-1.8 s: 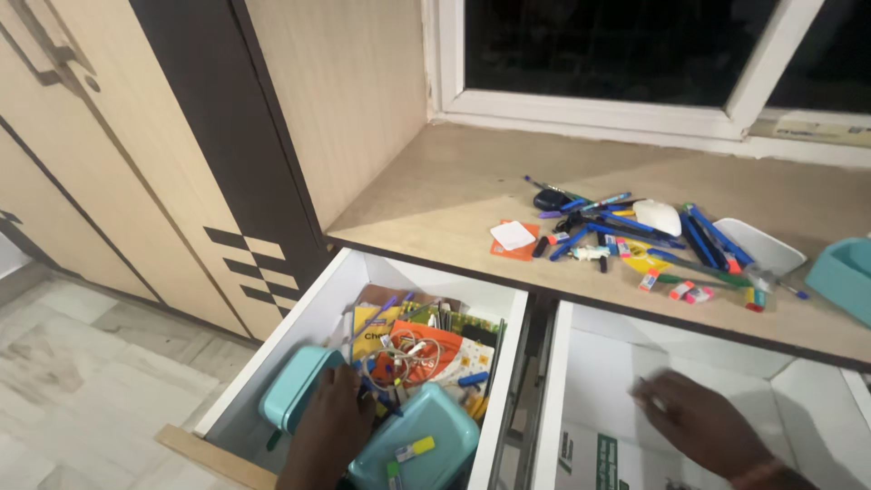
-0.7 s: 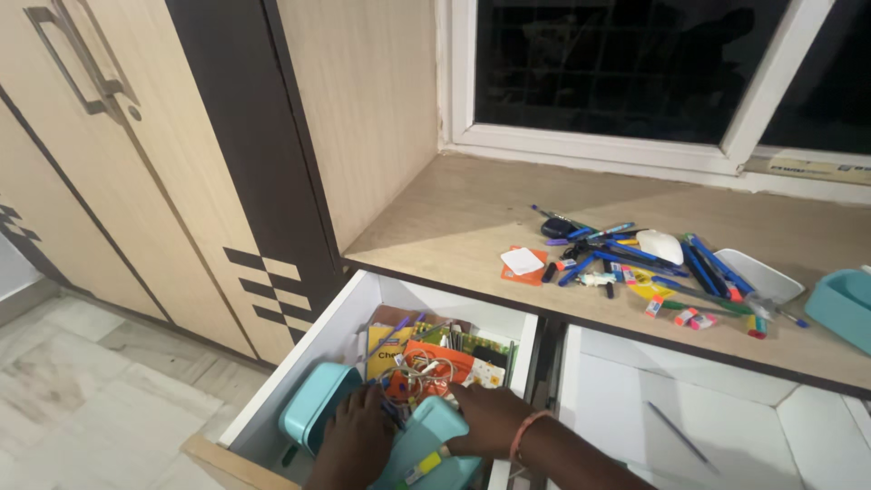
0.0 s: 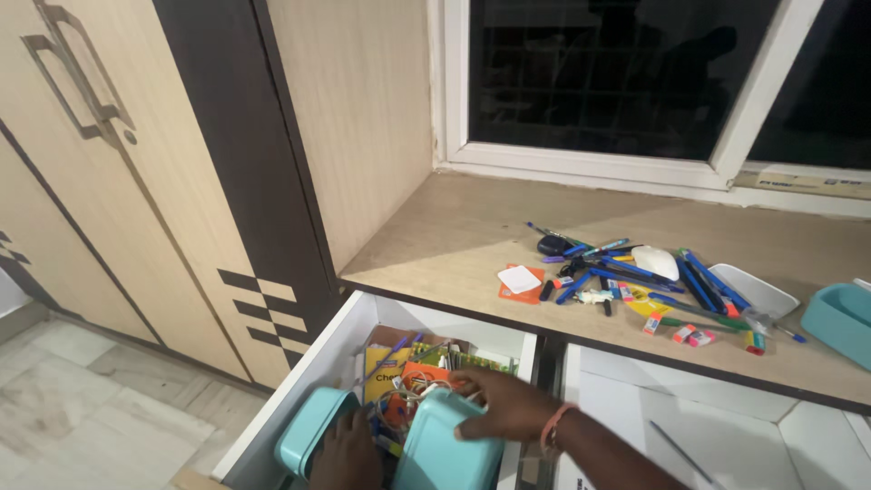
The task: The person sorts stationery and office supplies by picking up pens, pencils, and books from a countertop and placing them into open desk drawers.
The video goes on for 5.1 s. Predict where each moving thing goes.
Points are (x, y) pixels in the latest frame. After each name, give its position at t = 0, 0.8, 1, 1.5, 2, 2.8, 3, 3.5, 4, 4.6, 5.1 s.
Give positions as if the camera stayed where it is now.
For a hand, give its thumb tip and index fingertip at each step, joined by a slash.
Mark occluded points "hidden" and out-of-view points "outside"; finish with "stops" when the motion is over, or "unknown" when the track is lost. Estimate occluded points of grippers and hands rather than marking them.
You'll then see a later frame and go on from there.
teal plastic box: (448, 444) (479, 276) (474, 266) (479, 266) (478, 248) stops
white wired earphones: (421, 389) (421, 389) (421, 389) (421, 389) (421, 389) (435, 356) (435, 351) (445, 353) (460, 339) (461, 263) (438, 233)
left hand: (372, 439)/(363, 407) (395, 451)/(373, 416) (396, 452)/(376, 413) (396, 454)/(375, 414) (396, 455)/(374, 416) (409, 376)/(409, 325) (419, 371)/(416, 324) (435, 355)/(428, 343) (411, 319)/(408, 322) (423, 353)/(405, 343) (427, 357)/(408, 345)
right hand: (457, 434)/(450, 376) (503, 301)/(490, 257) (504, 296)/(486, 266) (478, 331)/(469, 305) (473, 343)/(466, 305) (462, 386)/(457, 355) (465, 390)/(459, 351) (467, 384)/(463, 363) (473, 344)/(477, 337) (487, 270)/(486, 264) (460, 231)/(457, 235)

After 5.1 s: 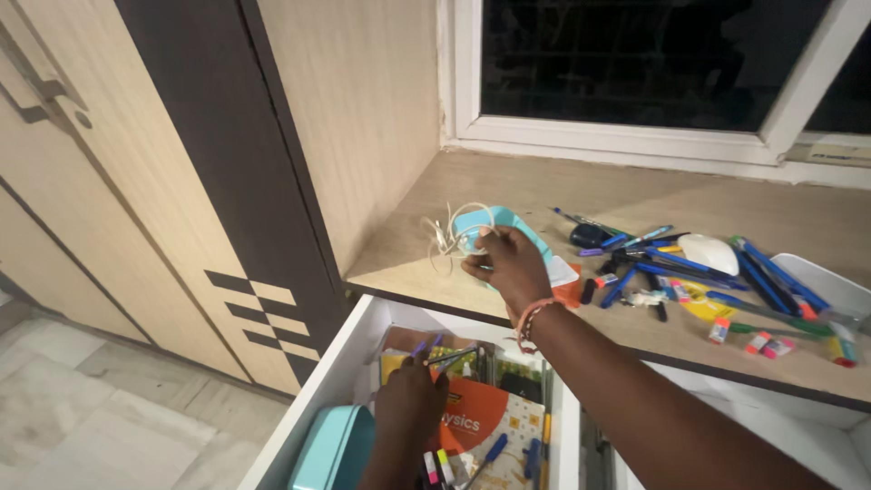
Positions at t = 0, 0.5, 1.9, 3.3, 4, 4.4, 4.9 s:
white wired earphones: (459, 234) (445, 248) stops
dark gray pencil: (452, 357) (464, 350) (449, 325) (500, 276) stops
blue-capped ballpoint pen: (487, 460) (487, 460) (487, 460) (487, 460) (481, 470) (471, 454) (574, 327)
left hand: (446, 377)/(423, 361) (442, 365)/(424, 353) (409, 323)/(436, 347) (454, 388)/(448, 390) (449, 399)/(436, 394) (440, 388)/(434, 387) (441, 377)/(434, 383)
right hand: (484, 231)/(479, 234) (467, 266)/(481, 236) (489, 324)/(473, 312) (528, 304)/(527, 285) (504, 480)/(482, 445) (492, 439)/(482, 429) (579, 334)/(580, 322)

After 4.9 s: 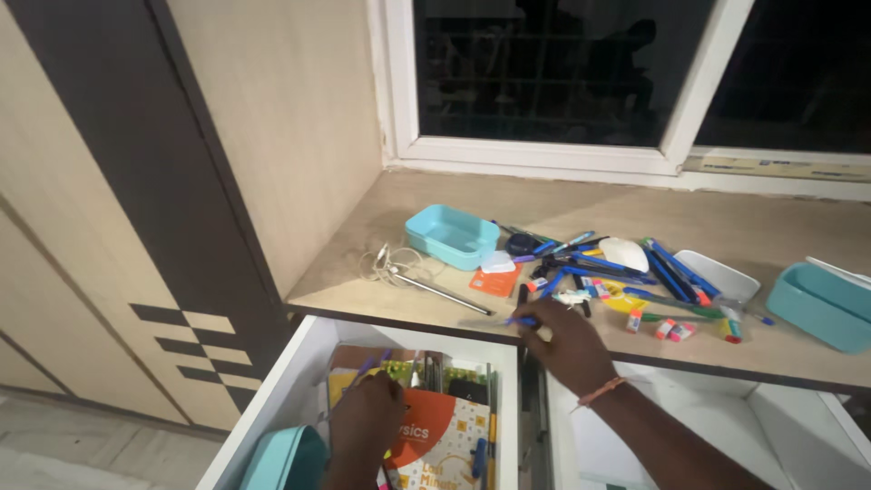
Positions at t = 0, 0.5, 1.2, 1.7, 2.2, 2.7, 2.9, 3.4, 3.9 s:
blue-capped ballpoint pen: (510, 323) (500, 296) (493, 289) stops
left hand: (396, 385)/(389, 391) (400, 412)/(398, 411) (390, 445)/(385, 411) (384, 424)/(381, 404) (439, 311)/(432, 288) (435, 299)/(438, 292) (432, 303)/(440, 285) (443, 337)/(429, 342) (450, 380)/(432, 381)
right hand: (517, 329)/(518, 319) (516, 310)/(520, 305) (503, 306)/(502, 291) stops

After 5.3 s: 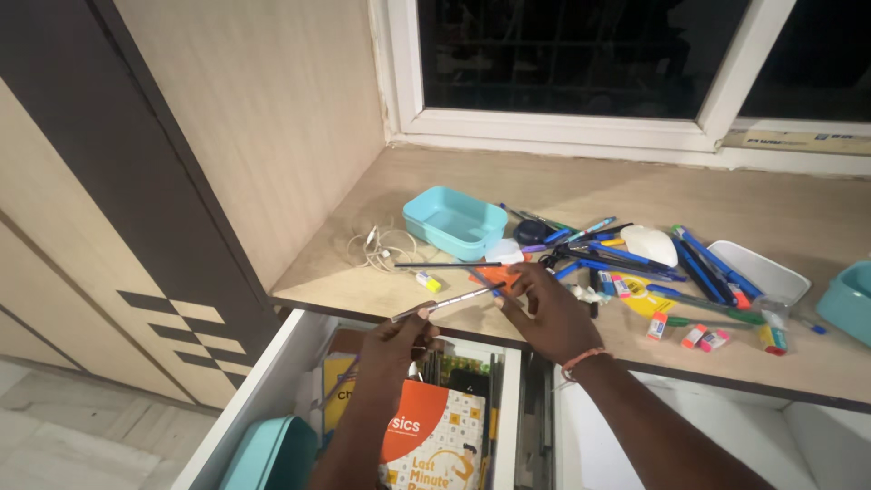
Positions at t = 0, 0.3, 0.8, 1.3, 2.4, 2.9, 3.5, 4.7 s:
shiny silver pencil: (449, 302) (454, 308) (484, 270) (473, 269) stops
gray pencil: hidden hidden hidden hidden hidden hidden (417, 345) (454, 314)
left hand: (422, 316)/(434, 318) (432, 317)/(437, 332) (426, 314)/(435, 323) (419, 348)/(417, 350) (436, 375)/(423, 378) (430, 355)/(427, 356) (416, 350)/(405, 357) (432, 306)/(425, 310)
right hand: (500, 304)/(508, 277) (504, 305)/(504, 293) (518, 289)/(524, 280) (523, 285)/(526, 270) (524, 287)/(525, 272) (527, 288)/(527, 273) (525, 288)/(525, 273) (498, 339)/(496, 308)

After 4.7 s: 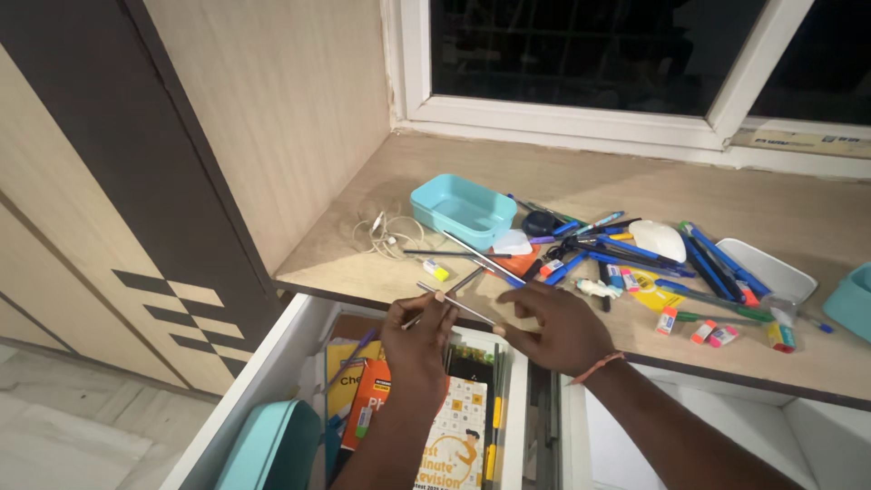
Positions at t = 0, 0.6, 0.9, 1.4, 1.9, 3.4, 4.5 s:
gray pencil: (460, 306) (487, 319) (486, 318) (495, 304) (498, 279) (488, 268) (488, 268)
black pencil: (448, 294) (452, 290) (456, 291) (455, 280) (446, 267) (469, 273) (469, 273)
orange and white physics book: (438, 433) (438, 433) (438, 433) (438, 433) (438, 433) (433, 445) (625, 335)
left hand: (438, 299)/(430, 302) (457, 302)/(450, 295) (460, 310)/(463, 293) (475, 321)/(468, 280) (456, 310)/(452, 287) (424, 391)/(425, 372) (596, 223)/(584, 201)
right hand: (505, 333)/(503, 301) (500, 327)/(504, 307) (502, 333)/(488, 310) (490, 360)/(491, 288) (492, 321)/(505, 278) (518, 305)/(526, 276) (597, 357)/(576, 325)

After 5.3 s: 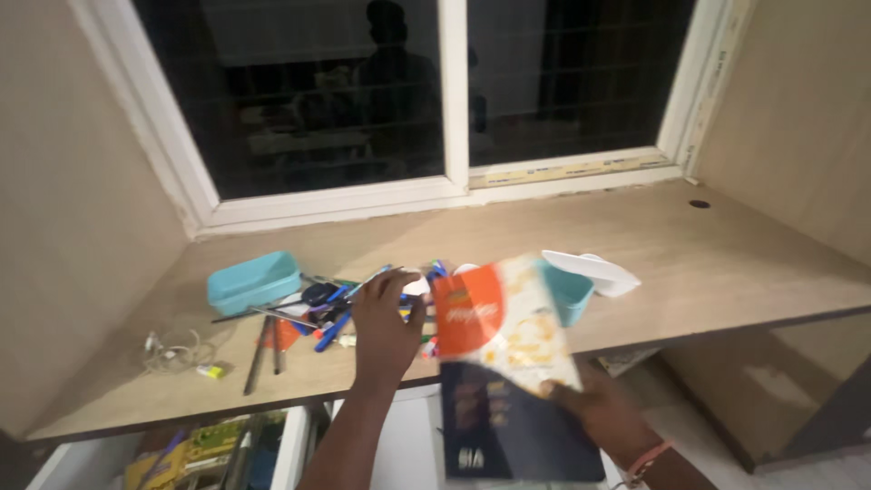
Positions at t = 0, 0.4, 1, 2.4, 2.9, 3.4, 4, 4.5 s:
orange and white physics book: (510, 370) (692, 313) (741, 306) (641, 289) (641, 289) hidden hidden hidden
left hand: (421, 300)/(416, 277) (458, 342)/(428, 305) (452, 346)/(426, 313) (184, 414)/(179, 423) (231, 479)/outside outside outside (236, 471)/outside
right hand: (546, 385)/(545, 366) (709, 346)/(705, 334) (754, 314)/(749, 317) outside unknown

